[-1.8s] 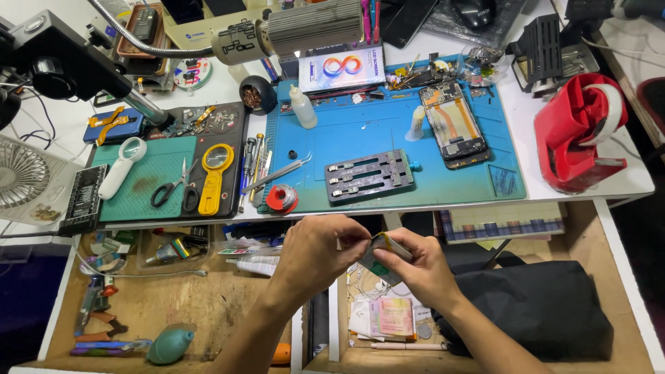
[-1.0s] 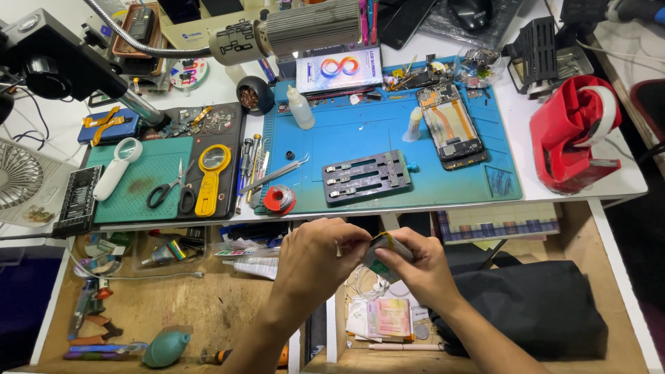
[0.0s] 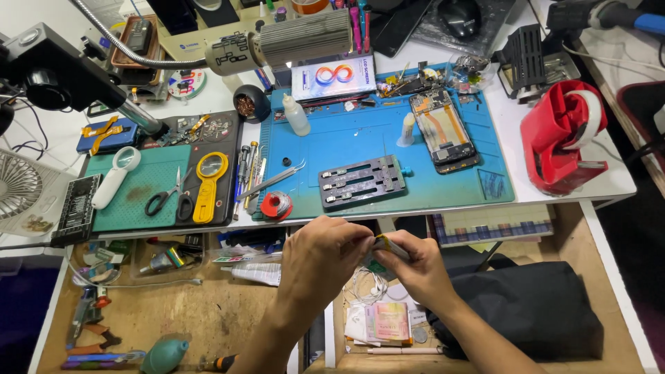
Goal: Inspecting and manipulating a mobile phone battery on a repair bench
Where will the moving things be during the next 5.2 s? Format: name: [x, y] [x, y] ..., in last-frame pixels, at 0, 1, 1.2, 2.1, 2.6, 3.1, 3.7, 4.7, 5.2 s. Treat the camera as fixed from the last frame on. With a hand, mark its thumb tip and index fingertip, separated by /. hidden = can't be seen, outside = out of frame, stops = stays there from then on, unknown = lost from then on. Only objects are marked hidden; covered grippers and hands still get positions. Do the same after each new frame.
silver phone battery with yellow tape: [386, 252] [388, 252] [387, 253] [384, 290] [378, 297] [377, 298] [380, 290] [374, 293] [381, 284]
left hand: [371, 239]/[368, 240] [356, 258]/[354, 252] [360, 254]/[358, 256] [352, 282]/[351, 285] [348, 295]/[350, 273] [355, 285]/[355, 280] [354, 272]/[366, 260] [357, 288]/[358, 283] [361, 284]/[367, 278]
right hand: [375, 253]/[371, 245] [394, 249]/[394, 242] [392, 255]/[393, 244] [381, 294]/[391, 290] [376, 301]/[385, 296] [373, 305]/[380, 299] [380, 291]/[381, 294] [379, 299]/[374, 290] [387, 291]/[379, 281]

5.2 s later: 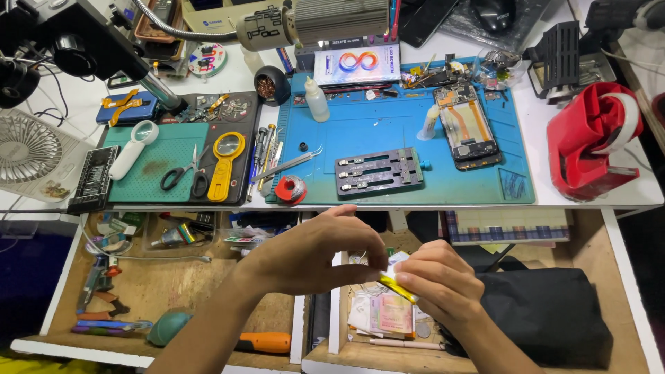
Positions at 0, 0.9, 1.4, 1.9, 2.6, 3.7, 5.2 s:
silver phone battery with yellow tape: [398, 277] [392, 252] [424, 239] [394, 224] [403, 242] [404, 239] [408, 233]
left hand: [378, 275]/[384, 270] [375, 271]/[372, 275] [413, 292]/[410, 252] [374, 234]/[392, 230] [388, 230]/[388, 231] [393, 228]/[390, 236] [389, 224]/[392, 232]
right hand: [404, 285]/[396, 274] [393, 268]/[393, 267] [415, 255]/[416, 248] [391, 254]/[403, 225] [414, 223]/[404, 258] [415, 220]/[403, 253] [420, 216]/[407, 246]

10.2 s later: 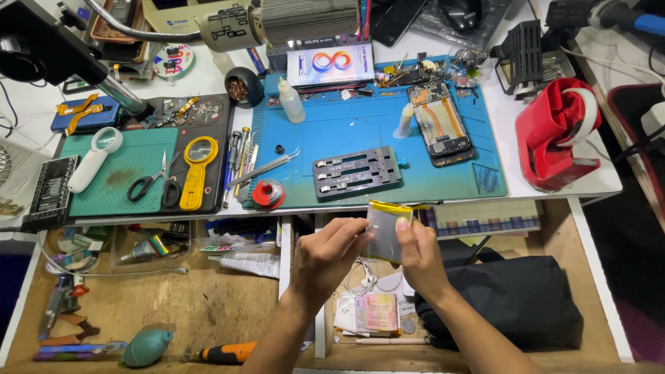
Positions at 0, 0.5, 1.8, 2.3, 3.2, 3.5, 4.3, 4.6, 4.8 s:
silver phone battery with yellow tape: [388, 232] [385, 234] [386, 230] [388, 230] [398, 222] [386, 234] [377, 238] stops
left hand: [368, 232]/[371, 225] [367, 224]/[370, 227] [369, 221]/[368, 225] [377, 231]/[368, 220] [319, 227]/[328, 226] [300, 248]/[294, 253] [363, 231]/[358, 235] [353, 228]/[355, 233] [353, 225]/[355, 234]
right hand: [403, 219]/[395, 246] [398, 222]/[391, 251] [398, 224]/[395, 247] [401, 222]/[394, 249] [405, 209]/[394, 235] [403, 224]/[390, 244] [390, 232]/[388, 252] [390, 228]/[387, 248] [390, 226]/[379, 242]

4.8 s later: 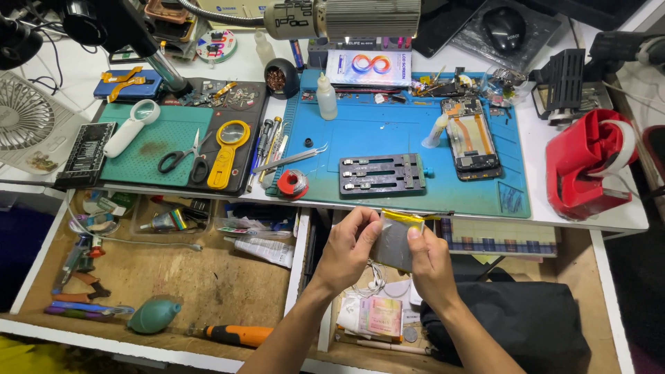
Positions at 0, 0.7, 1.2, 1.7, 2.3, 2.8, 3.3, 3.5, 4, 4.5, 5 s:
silver phone battery with yellow tape: [398, 240] [396, 239] [409, 245] [408, 245] [412, 243] [422, 239] stops
left hand: [378, 223]/[379, 231] [379, 220]/[375, 221] [390, 233]/[385, 237] [385, 225]/[379, 228] [371, 216]/[365, 219] [327, 196]/[324, 199] [329, 218]/[326, 195] [313, 217]/[310, 207] [308, 234]/[309, 235] [294, 246]/[277, 237] [306, 223]/[298, 216]
right hand: [413, 230]/[398, 244] [407, 223]/[394, 246] [400, 228]/[403, 243] [397, 227]/[397, 242] [405, 226]/[405, 242] [419, 216]/[418, 233] stops

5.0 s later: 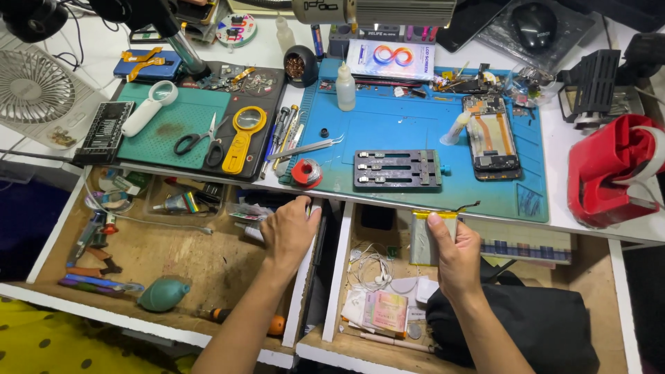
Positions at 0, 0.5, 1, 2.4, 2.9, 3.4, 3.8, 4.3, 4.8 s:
silver phone battery with yellow tape: [431, 238] [432, 239] [433, 238] [421, 246] [441, 250] [454, 257] [442, 266] [418, 245] [415, 255]
left hand: [318, 215]/[309, 207] [319, 214]/[317, 215] [329, 187]/[335, 191] [403, 247]/[402, 237] [392, 247]/[388, 209] [411, 252]/[373, 190] [416, 260]/[369, 189] [397, 239]/[331, 181] [382, 253]/[338, 170]
right hand: [429, 215]/[427, 233] [431, 214]/[429, 233] [431, 214]/[430, 233] [424, 246]/[410, 235] [446, 240]/[429, 248] [455, 237]/[431, 262] [421, 250]/[411, 257] [439, 232]/[386, 244] [406, 256]/[392, 251]

